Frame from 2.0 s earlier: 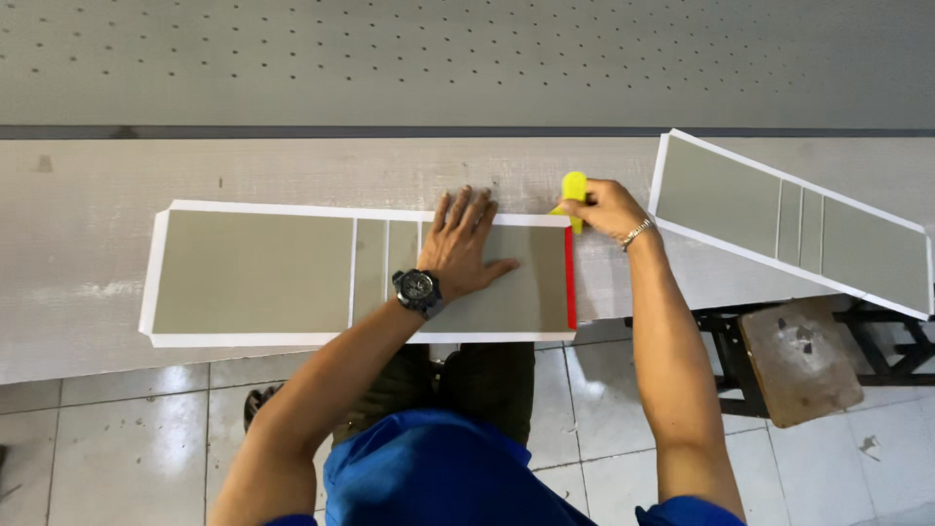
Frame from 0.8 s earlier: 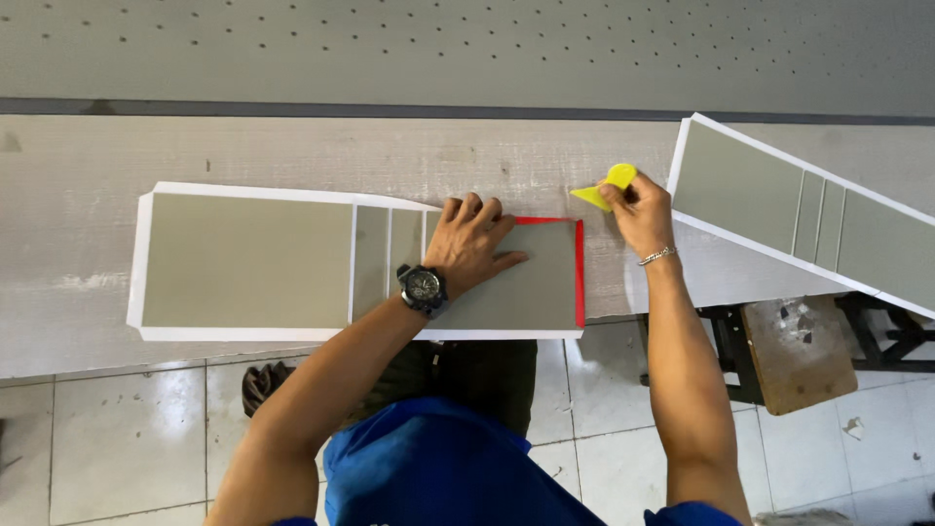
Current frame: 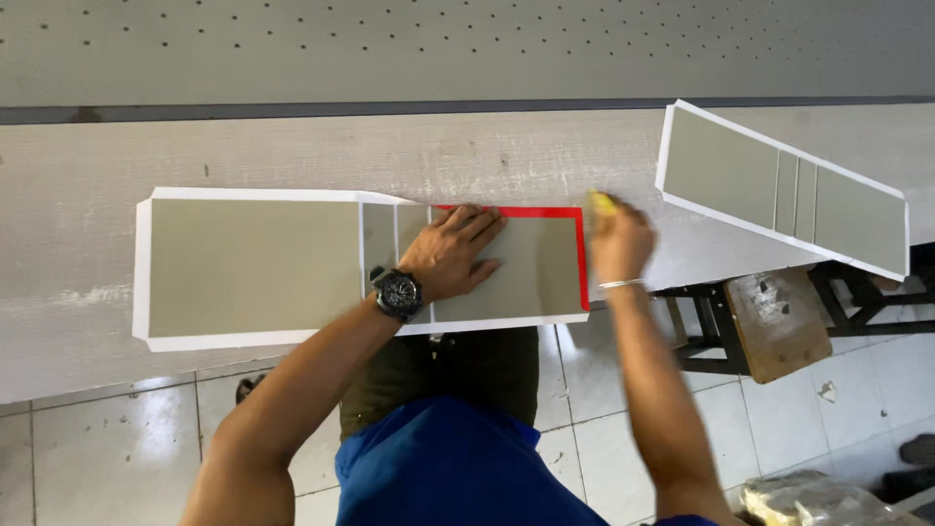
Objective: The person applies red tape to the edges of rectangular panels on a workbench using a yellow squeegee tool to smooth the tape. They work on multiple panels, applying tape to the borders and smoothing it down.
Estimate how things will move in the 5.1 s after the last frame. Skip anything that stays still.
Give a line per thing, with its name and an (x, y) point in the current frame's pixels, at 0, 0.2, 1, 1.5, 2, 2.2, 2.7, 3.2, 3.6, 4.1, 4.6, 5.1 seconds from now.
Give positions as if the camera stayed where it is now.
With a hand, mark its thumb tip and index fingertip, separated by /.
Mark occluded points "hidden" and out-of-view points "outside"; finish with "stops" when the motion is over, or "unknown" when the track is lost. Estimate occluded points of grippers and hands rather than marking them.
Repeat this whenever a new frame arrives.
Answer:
yellow plastic squeegee: (603, 205) (502, 222) (510, 233) (562, 190) (532, 193) (522, 170) (503, 225) (393, 222) (395, 186) (362, 202) (362, 214) (664, 220)
grey panel with red cover: (362, 269) (363, 269) (417, 266) (411, 269) (415, 264) (460, 260) (464, 258) (470, 263) (460, 262) (466, 263) (472, 265) (461, 258)
left hand: (496, 265)/(503, 223) (489, 249)/(491, 233) (477, 238)/(459, 203) (444, 256)/(443, 222) (378, 242)/(357, 198) (432, 241)/(416, 205) (415, 249)/(412, 213) (384, 246)/(389, 231) (339, 244)/(331, 216) (312, 262)/(324, 229) (295, 260)/(312, 234) (500, 244)/(476, 187)
right hand: (601, 213)/(602, 195) (508, 237)/(498, 221) (519, 242)/(493, 234) (564, 203)/(560, 203) (531, 195)/(529, 187) (511, 180)/(504, 168) (509, 230)/(501, 235) (399, 235)/(386, 223) (401, 193)/(386, 188) (377, 208)/(355, 202) (362, 226)/(368, 210) (664, 216)/(677, 217)

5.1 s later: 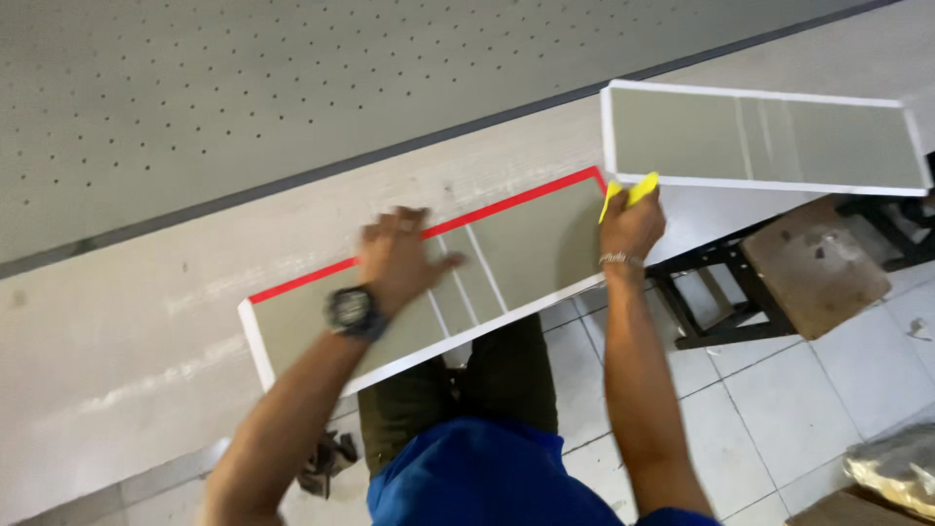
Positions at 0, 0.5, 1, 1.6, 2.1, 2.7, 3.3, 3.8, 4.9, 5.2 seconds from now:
yellow plastic squeegee: (628, 193) (702, 302) (597, 255) (564, 225) (561, 223) (543, 219) (485, 249) (498, 186) (550, 212) (549, 214)
grey panel with red cover: (435, 281) (390, 271) (319, 314) (335, 331) (346, 344) (348, 339) (350, 342) (348, 340) (321, 304) (320, 303)
left hand: (458, 259)/(424, 212) (379, 226)/(376, 234) (376, 397)/(386, 405) (399, 328)/(387, 295) (495, 227)/(497, 175) (488, 211)/(490, 194) (461, 188)/(467, 188) (453, 171)/(461, 176) (462, 272)/(433, 232) (460, 272)/(434, 224)
right hand: (626, 189)/(641, 187) (699, 296)/(706, 303) (590, 256)/(600, 251) (558, 226)/(567, 222) (555, 227)/(567, 222) (539, 220)/(555, 222) (500, 264)/(482, 246) (493, 194)/(489, 189) (548, 223)/(553, 213) (543, 223)/(551, 216)

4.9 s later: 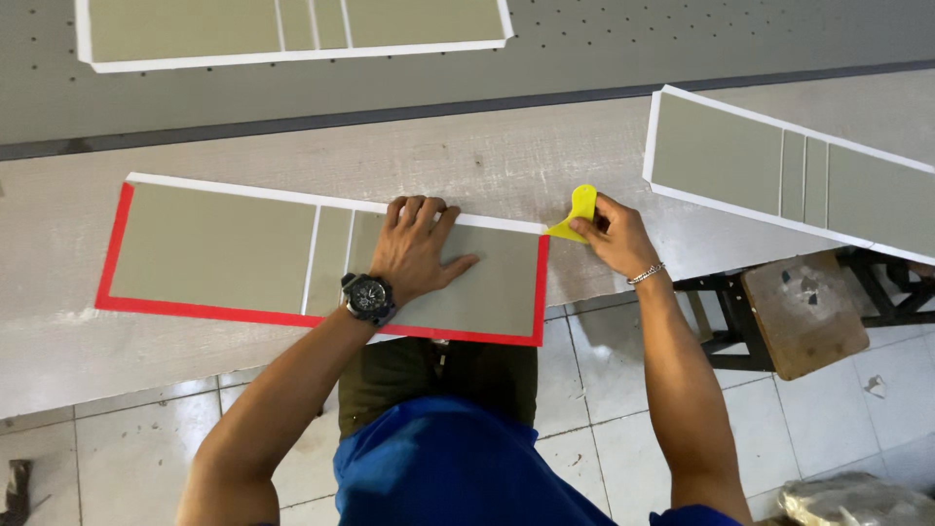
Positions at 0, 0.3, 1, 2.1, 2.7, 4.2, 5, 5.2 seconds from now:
yellow plastic squeegee: (576, 213) (574, 215) (561, 192) (568, 250) (541, 246) (458, 205) (543, 183) (396, 224)
grey panel with red cover: (327, 263) (326, 261) (329, 264) (325, 268) (328, 282) (423, 265) (415, 273) (413, 273)
left hand: (478, 258)/(456, 210) (476, 257)/(459, 202) (476, 259)/(457, 234) (449, 273)/(449, 239) (390, 264)/(375, 203) (387, 249)/(361, 196) (360, 272)/(354, 234) (345, 260)/(350, 243)
right hand: (571, 224)/(578, 215) (566, 223)/(575, 217) (549, 199)/(563, 196) (566, 257)/(563, 249) (535, 248)/(533, 251) (453, 215)/(458, 208) (544, 196)/(547, 192) (410, 241)/(396, 223)

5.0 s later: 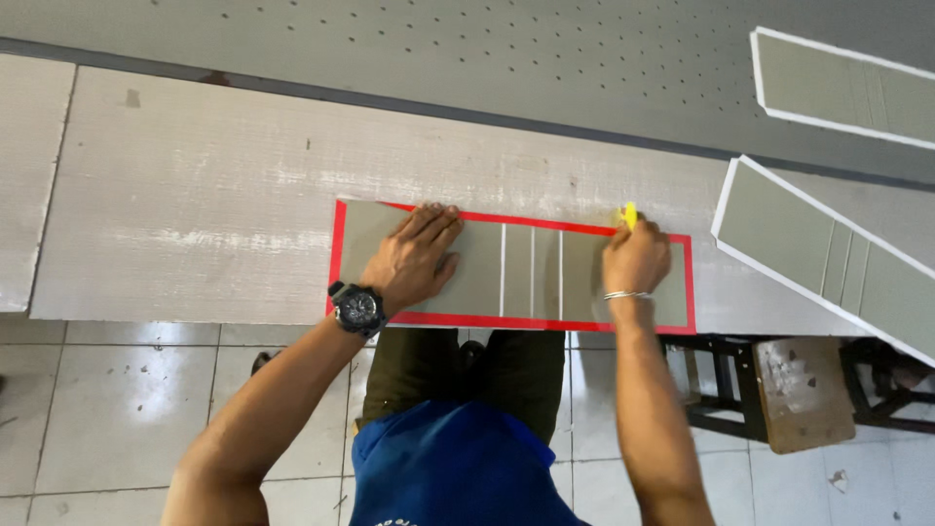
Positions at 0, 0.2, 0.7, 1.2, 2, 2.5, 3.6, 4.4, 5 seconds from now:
yellow plastic squeegee: (628, 218) (490, 223) (429, 217) (382, 218) (437, 194) (732, 298) (500, 64) (811, 228) (519, 290)
grey panel with red cover: (511, 272) (512, 270) (498, 274) (496, 277) (537, 271) (543, 276) outside (851, 126) (851, 126)
grey panel with red cover: (839, 263) (839, 263) (839, 263) (839, 263) (839, 263) (839, 263) (839, 263) (838, 263) (619, 261)
left hand: (456, 259)/(462, 223) (448, 244)/(457, 230) (369, 232)/(385, 211) (341, 213)/(346, 203) (361, 222)/(359, 194) (372, 208)/(353, 202) (298, 147)/(292, 145) (317, 150)/(309, 144) (427, 195)/(429, 170)
right hand: (627, 230)/(630, 226) (500, 242)/(491, 222) (441, 216)/(424, 212) (397, 219)/(378, 217) (437, 207)/(438, 192) (723, 291)/(726, 292) (510, 57)/(510, 58) (814, 225)/(823, 230) (516, 296)/(523, 274)

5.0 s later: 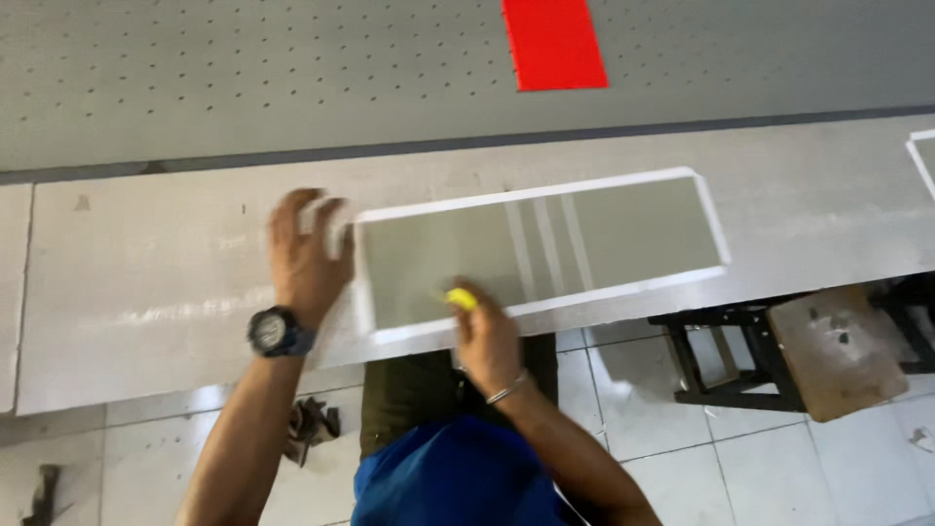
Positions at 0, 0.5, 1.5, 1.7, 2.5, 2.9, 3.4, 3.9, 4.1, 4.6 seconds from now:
yellow plastic squeegee: (459, 298) (688, 298) (708, 321) (713, 323) (721, 346) (691, 320) (641, 194) (664, 266) (625, 273) (670, 242)
grey panel with red cover: (541, 251) (453, 279) (457, 284) (456, 289) (456, 289) (454, 292) (447, 292) (442, 305) (447, 300) (446, 295)
left hand: (346, 226)/(338, 203) (522, 258)/(532, 245) (587, 318)/(580, 322) (596, 353)/(587, 354) (632, 416)/(598, 409) (598, 260)/(612, 245) (605, 272)/(607, 257) (616, 245)/(638, 238) (626, 238)/(631, 243) (616, 228)/(644, 223)
right hand: (456, 305)/(460, 282) (682, 292)/(690, 286) (704, 315)/(706, 312) (712, 316)/(714, 313) (720, 340)/(723, 336) (685, 313)/(692, 317) (628, 202)/(640, 215) (654, 274)/(666, 285) (626, 289)/(625, 277) (659, 247)/(674, 255)

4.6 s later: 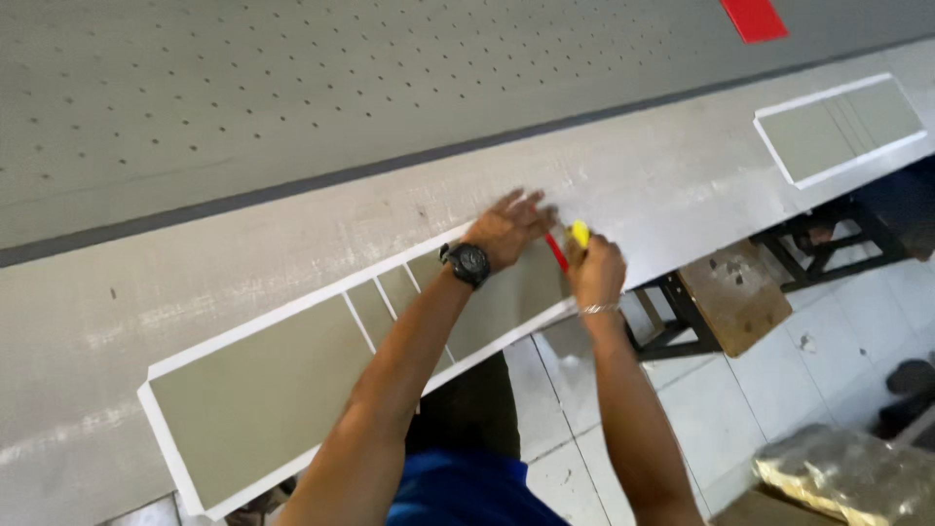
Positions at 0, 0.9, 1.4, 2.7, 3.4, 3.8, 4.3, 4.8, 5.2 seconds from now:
yellow plastic squeegee: (580, 235) (566, 225) (607, 296) (554, 212) (548, 201) (529, 272) (469, 263) (525, 260) (479, 261)
grey panel with red cover: (371, 338) (377, 342) (363, 348) (359, 356) (360, 355) (358, 353) (351, 357) (355, 352) (413, 314)
left hand: (529, 231)/(554, 222) (521, 219)/(540, 212) (525, 240)/(534, 243) (485, 290)/(461, 244) (489, 290)/(461, 266) (481, 290)/(465, 274) (465, 320)/(456, 279) (405, 325)/(376, 281) (454, 274)/(432, 251)
right hand: (571, 242)/(586, 247) (554, 230)/(548, 225) (597, 303)/(592, 298) (552, 228)/(549, 217) (542, 215)/(546, 205) (548, 284)/(524, 274) (481, 279)/(473, 265) (519, 266)/(523, 261) (490, 267)/(475, 261)

